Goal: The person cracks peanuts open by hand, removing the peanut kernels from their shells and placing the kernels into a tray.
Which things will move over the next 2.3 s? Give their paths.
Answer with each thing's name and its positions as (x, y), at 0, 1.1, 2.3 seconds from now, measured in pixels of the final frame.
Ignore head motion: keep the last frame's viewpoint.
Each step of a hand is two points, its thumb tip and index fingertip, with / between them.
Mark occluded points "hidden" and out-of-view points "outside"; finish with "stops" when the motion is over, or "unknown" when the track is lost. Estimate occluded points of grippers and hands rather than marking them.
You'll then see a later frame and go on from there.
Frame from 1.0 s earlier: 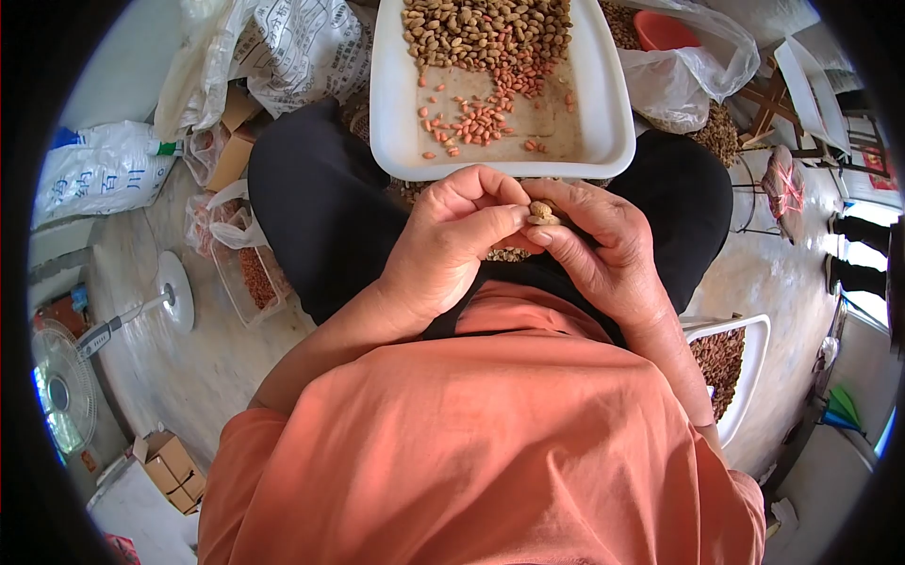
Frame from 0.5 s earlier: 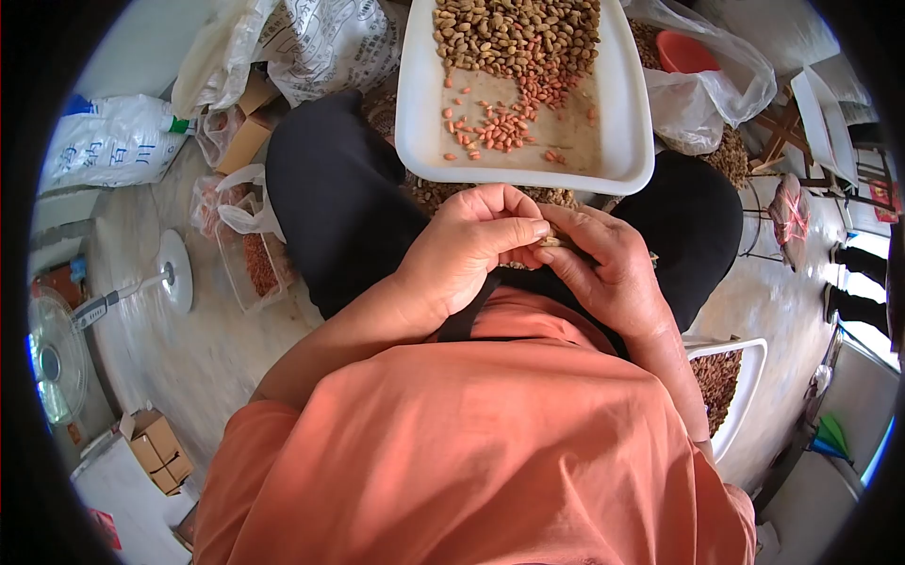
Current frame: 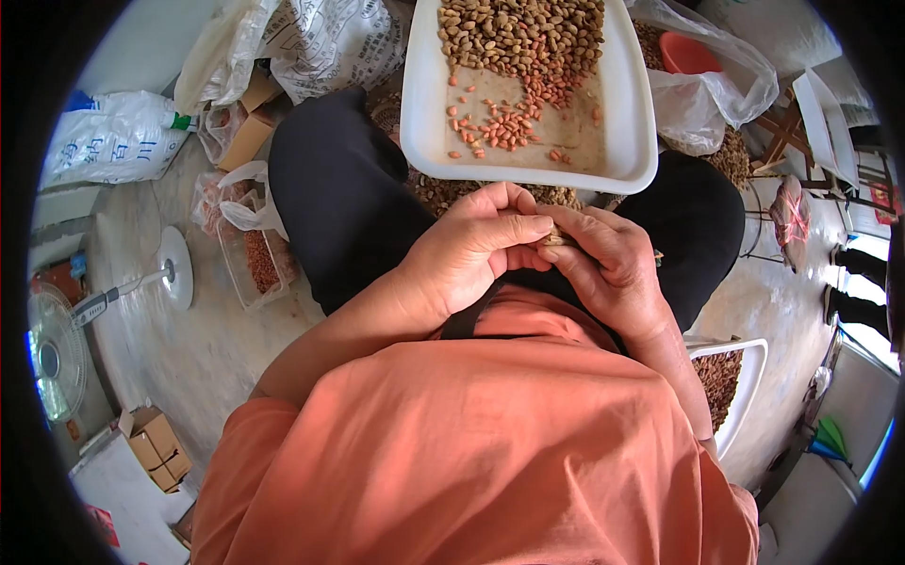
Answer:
tan peanut pod: (553, 237) (601, 221) hidden
left hand: (540, 214)/(539, 210) (551, 189)/(557, 199) (475, 142)/(467, 139)
right hand: (547, 252)/(545, 212) (587, 233)/(586, 200) (640, 195)/(630, 211)

